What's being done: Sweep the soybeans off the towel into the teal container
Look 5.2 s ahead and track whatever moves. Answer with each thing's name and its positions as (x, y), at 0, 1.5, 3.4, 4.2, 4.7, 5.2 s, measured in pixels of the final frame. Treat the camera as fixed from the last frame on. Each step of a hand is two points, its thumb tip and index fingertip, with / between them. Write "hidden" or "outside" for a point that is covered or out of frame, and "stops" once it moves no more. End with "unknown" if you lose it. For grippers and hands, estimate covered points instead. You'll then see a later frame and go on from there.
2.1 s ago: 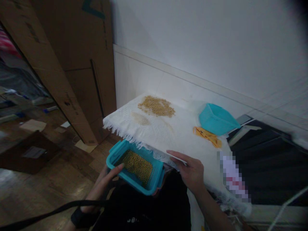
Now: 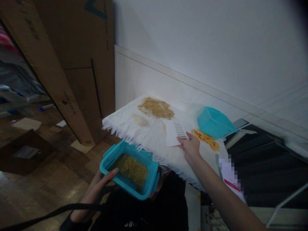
teal container with latch handles: (130, 169) (133, 172) (135, 177) stops
white slotted plastic scraper: (176, 133) (162, 129) (159, 118) (151, 119) (145, 121) (158, 115)
left hand: (116, 167)/(116, 158) (119, 170)/(120, 157) (120, 171)/(124, 163) (116, 171)/(120, 161) (120, 168)/(118, 160) (121, 170)/(120, 162)
right hand: (178, 137)/(184, 132) (163, 133)/(170, 125) (167, 124)/(163, 115) (160, 128)/(153, 116) (156, 131)/(146, 120) (165, 118)/(166, 111)

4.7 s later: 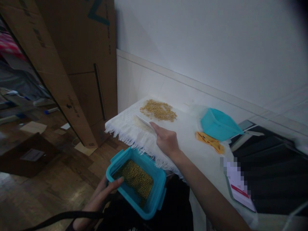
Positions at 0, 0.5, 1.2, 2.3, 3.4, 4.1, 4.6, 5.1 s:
teal container with latch handles: (136, 182) (138, 182) (138, 182) (142, 185) (144, 184) stops
white slotted plastic scraper: (147, 124) (160, 118) (178, 122) (187, 124) (185, 125) (186, 126) stops
left hand: (123, 172)/(121, 164) (124, 174)/(123, 166) (125, 176)/(121, 167) (129, 177)/(125, 169) (132, 178)/(128, 168) (134, 177)/(129, 168) stops
right hand: (159, 134)/(148, 123) (168, 121)/(168, 114) (186, 124)/(186, 118) (191, 124)/(191, 128) (191, 127)/(191, 128) (193, 129)/(192, 129) (195, 131)/(193, 130) (194, 132)/(192, 130)

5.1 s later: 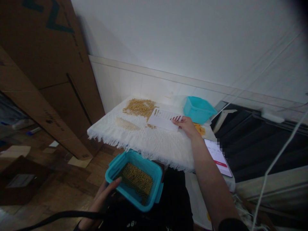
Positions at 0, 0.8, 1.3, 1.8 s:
right hand: (171, 122)/(171, 121) (174, 121)/(175, 120) (175, 122)/(176, 121) (177, 124)/(178, 122)

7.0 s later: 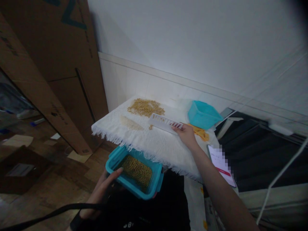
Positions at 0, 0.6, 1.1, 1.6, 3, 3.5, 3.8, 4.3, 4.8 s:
teal container with latch handles: (134, 172) (133, 172) (133, 172) (133, 171) (134, 171) (133, 172) (132, 177) (129, 176) (128, 176)
white slotted plastic scraper: (165, 124) (165, 124) (163, 125) (167, 130) (160, 158) (168, 118) (163, 114) (164, 120) (168, 126)
left hand: (120, 169)/(121, 160) (119, 167)/(120, 158) (118, 169)/(120, 160) (121, 165)/(120, 159) (121, 165)/(120, 157) (120, 166)/(119, 158) (117, 176)/(118, 165) (113, 174)/(113, 163) (114, 171)/(114, 163)
right hand: (171, 126)/(171, 128) (171, 126)/(170, 126) (170, 126)/(170, 128) (173, 131)/(172, 131) (170, 159)/(163, 157) (175, 120)/(175, 121) (168, 116)/(169, 118) (169, 121)/(170, 121) (173, 127)/(173, 127)

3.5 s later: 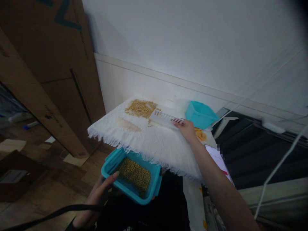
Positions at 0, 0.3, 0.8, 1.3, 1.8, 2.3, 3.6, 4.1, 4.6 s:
teal container with latch handles: (131, 175) (130, 180) (127, 180) (126, 179) (128, 179) (126, 180) hidden hidden hidden
white slotted plastic scraper: (166, 119) (161, 115) (162, 121) (165, 127) (158, 120) (160, 125) (163, 134) (163, 138) (166, 137)
left hand: (117, 170)/(117, 161) (114, 180)/(115, 168) (111, 177)/(111, 167) (111, 175)/(111, 166) stops
right hand: (173, 121)/(173, 122) (166, 117)/(167, 119) (167, 122)/(168, 122) (171, 128)/(171, 128) (164, 122)/(164, 122) (165, 125)/(164, 124) (173, 135)/(166, 135) (172, 138)/(165, 136) (173, 137)/(169, 135)

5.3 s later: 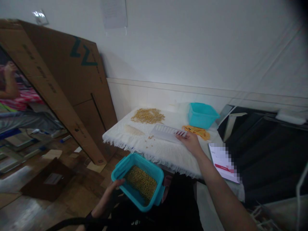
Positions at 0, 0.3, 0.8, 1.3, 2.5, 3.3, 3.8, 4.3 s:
teal container with latch handles: (138, 181) (145, 181) (142, 178) (139, 177) (141, 174) (141, 175) (140, 173) (139, 172)
white slotted plastic scraper: (168, 133) (168, 135) (166, 135) (159, 136) (164, 130) (162, 132) (161, 137) (159, 152)
left hand: (124, 176)/(127, 174) (131, 174)/(131, 170) (129, 174)/(129, 168) (125, 170)/(127, 166) (127, 167)/(129, 164) (129, 168)/(130, 164) (126, 166)/(128, 163) (126, 166)/(127, 163)
right hand: (174, 134)/(175, 136) (174, 135)/(175, 135) (172, 137)/(174, 137) (164, 137)/(167, 140) (169, 132)/(170, 136) (167, 134)/(170, 139) (167, 139)/(168, 142) (168, 153)/(161, 152)

